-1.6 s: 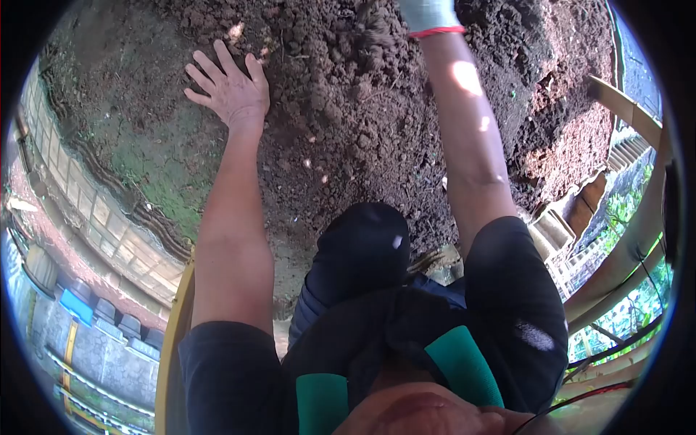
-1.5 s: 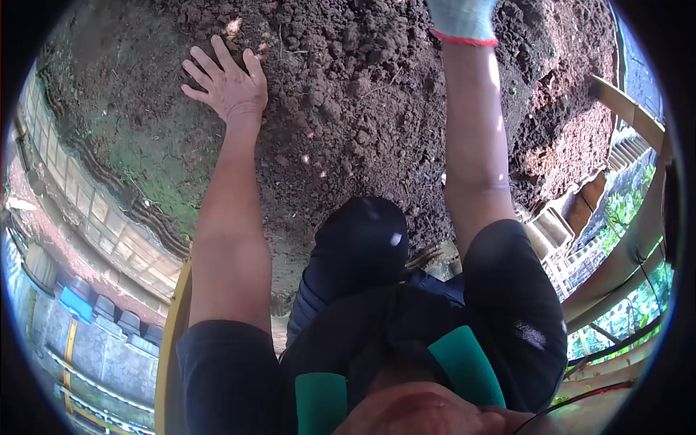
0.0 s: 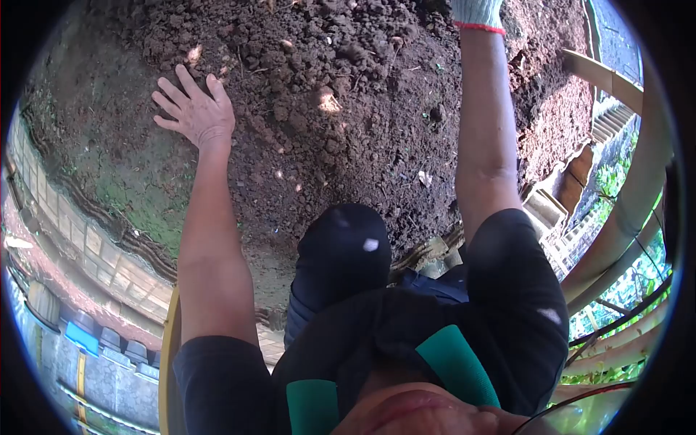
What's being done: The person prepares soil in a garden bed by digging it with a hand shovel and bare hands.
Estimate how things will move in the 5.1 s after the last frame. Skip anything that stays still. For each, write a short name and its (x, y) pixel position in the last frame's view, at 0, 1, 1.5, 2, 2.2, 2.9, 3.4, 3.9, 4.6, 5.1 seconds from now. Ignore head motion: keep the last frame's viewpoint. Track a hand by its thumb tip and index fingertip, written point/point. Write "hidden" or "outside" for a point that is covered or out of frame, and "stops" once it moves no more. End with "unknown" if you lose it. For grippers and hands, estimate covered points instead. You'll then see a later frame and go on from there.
hand shovel with blue handle: hidden (458, 59) (473, 161) (390, 221) (386, 231) (401, 222) (288, 154) (318, 177) (317, 143) (333, 122)
right hand: outside (463, 43)/(464, 49) (480, 192)/(493, 179) (377, 256)/(382, 250) (378, 265)/(380, 255) (397, 253)/(405, 235) (305, 191)/(307, 172) (317, 236)/(323, 207) (323, 180)/(321, 180) (339, 153)/(337, 160)

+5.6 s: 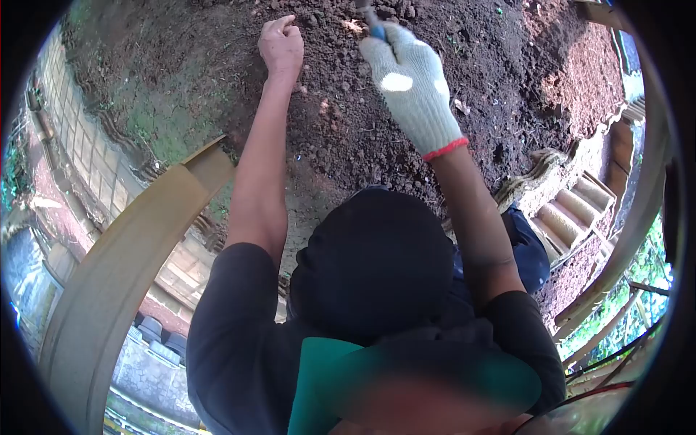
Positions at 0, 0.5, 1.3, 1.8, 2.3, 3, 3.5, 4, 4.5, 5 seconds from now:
hand shovel with blue handle: (373, 22) (451, 58) (488, 75) stops
left hand: (289, 25)/(291, 15) (385, 72)/(390, 36) (233, 8)/(201, 14) stops
right hand: (370, 43)/(370, 40) (447, 84)/(449, 76) (390, 26)/(416, 0) outside unknown

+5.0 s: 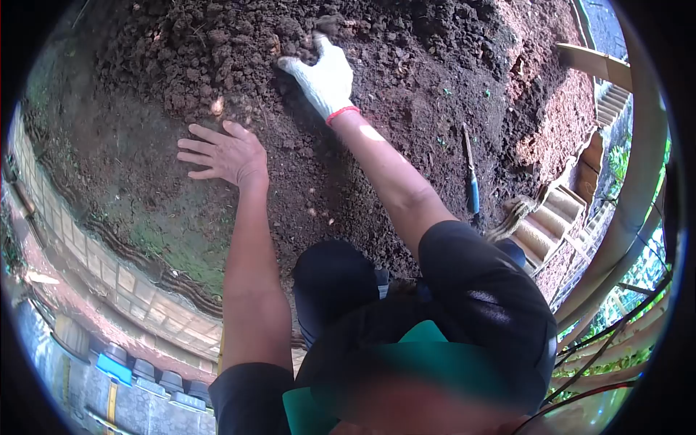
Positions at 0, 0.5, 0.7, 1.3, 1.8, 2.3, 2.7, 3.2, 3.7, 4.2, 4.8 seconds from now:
hand shovel with blue handle: (472, 172) (472, 172) (472, 175) (505, 228) (503, 213) stops
left hand: (226, 123)/(188, 129) (229, 117)/(188, 125) (228, 118)/(186, 126) (404, 263)/(403, 225) (413, 234)/(394, 208) (471, 194)/(455, 171) (377, 242)/(335, 213) (424, 235)/(413, 205) (432, 223)/(436, 206) (550, 189)/(550, 166) (356, 226)/(350, 211)
right hand: (285, 60)/(326, 36) (433, 42)/(454, 22) (468, 186)/(478, 181) (498, 244)/(497, 237) (446, 217)/(468, 204) (478, 178)/(458, 164) (469, 190)/(487, 177) (437, 217)/(456, 193) (438, 224)/(455, 208) (549, 186)/(544, 173) (485, 220)/(478, 217)

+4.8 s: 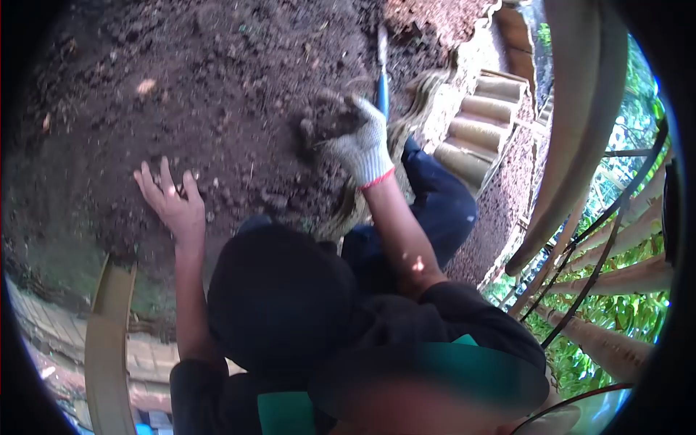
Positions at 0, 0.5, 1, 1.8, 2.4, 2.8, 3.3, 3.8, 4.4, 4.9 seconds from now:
hand shovel with blue handle: (383, 72) (383, 72) (383, 72) (393, 76) (388, 50) stops
dry brown leaf: hidden hidden (305, 151) (305, 151) (305, 151) (305, 151) (305, 151) (305, 151) (318, 131) hidden
left hand: (187, 173)/(166, 156) (199, 165)/(168, 148) (211, 165)/(171, 146) (327, 93)/(334, 70) (288, 45)/(292, 31) (290, 133)/(289, 98) (228, 184)/(189, 161) (252, 119)/(222, 90) (249, 117)/(222, 92) (249, 102)/(217, 74)
right hand: (356, 94)/(342, 93) (318, 91)/(305, 95) (318, 87)/(319, 75) (392, 99)/(399, 88) (310, 30)/(328, 11) (307, 136)/(328, 101) (273, 207)/(250, 203) (330, 94)/(339, 80) (323, 129)/(325, 119) (386, 132)/(401, 119)

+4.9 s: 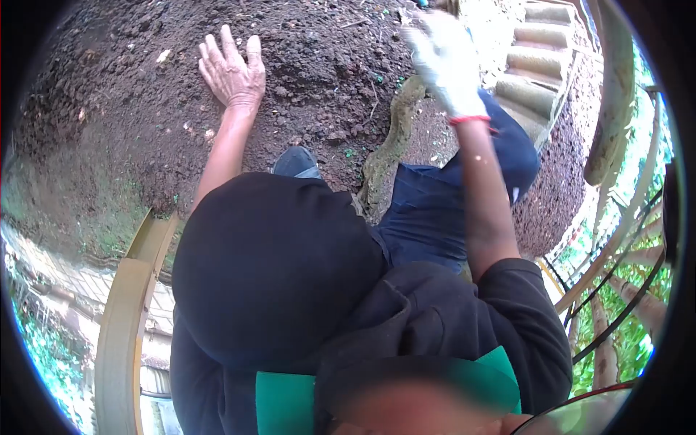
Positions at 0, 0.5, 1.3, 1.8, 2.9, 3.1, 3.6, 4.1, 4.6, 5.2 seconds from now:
left hand: (256, 37)/(222, 25) (301, 32)/(295, 27) (123, 59)/(106, 79) (276, 107)/(228, 62) (42, 154)/(55, 148) (198, 122)/(147, 137) (264, 52)/(219, 16) outside (240, 26)/(248, 17) (251, 150)/(225, 126)
right hand: (406, 32)/(423, 20) (329, 27)/(316, 22) outside (301, 130)/(334, 55) unknown

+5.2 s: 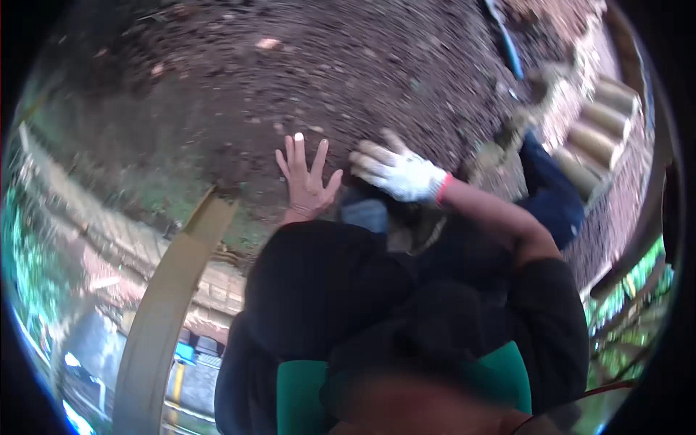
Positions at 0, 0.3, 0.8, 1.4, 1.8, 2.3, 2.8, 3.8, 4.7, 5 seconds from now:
hand shovel with blue handle: (503, 33) (503, 33) (503, 33) (503, 33) (503, 33) (503, 33) (508, 34) (486, 19) outside outside
left hand: (336, 167)/(319, 139) (351, 119)/(348, 92) (315, 202)/(304, 180) (314, 202)/(303, 182) (315, 202)/(303, 183) (311, 204)/(303, 184) (311, 188)/(304, 170) (302, 183)/(290, 166) (298, 162)/(285, 144) (298, 155)/(284, 136)
right hand: (381, 184)/(357, 168) (392, 85)/(386, 62) (395, 64)/(433, 41) (426, 106)/(463, 102) (316, 170)/(302, 152) (432, 56)/(440, 43) (513, 48)/(520, 42) (487, 36)/(490, 41) outside outside

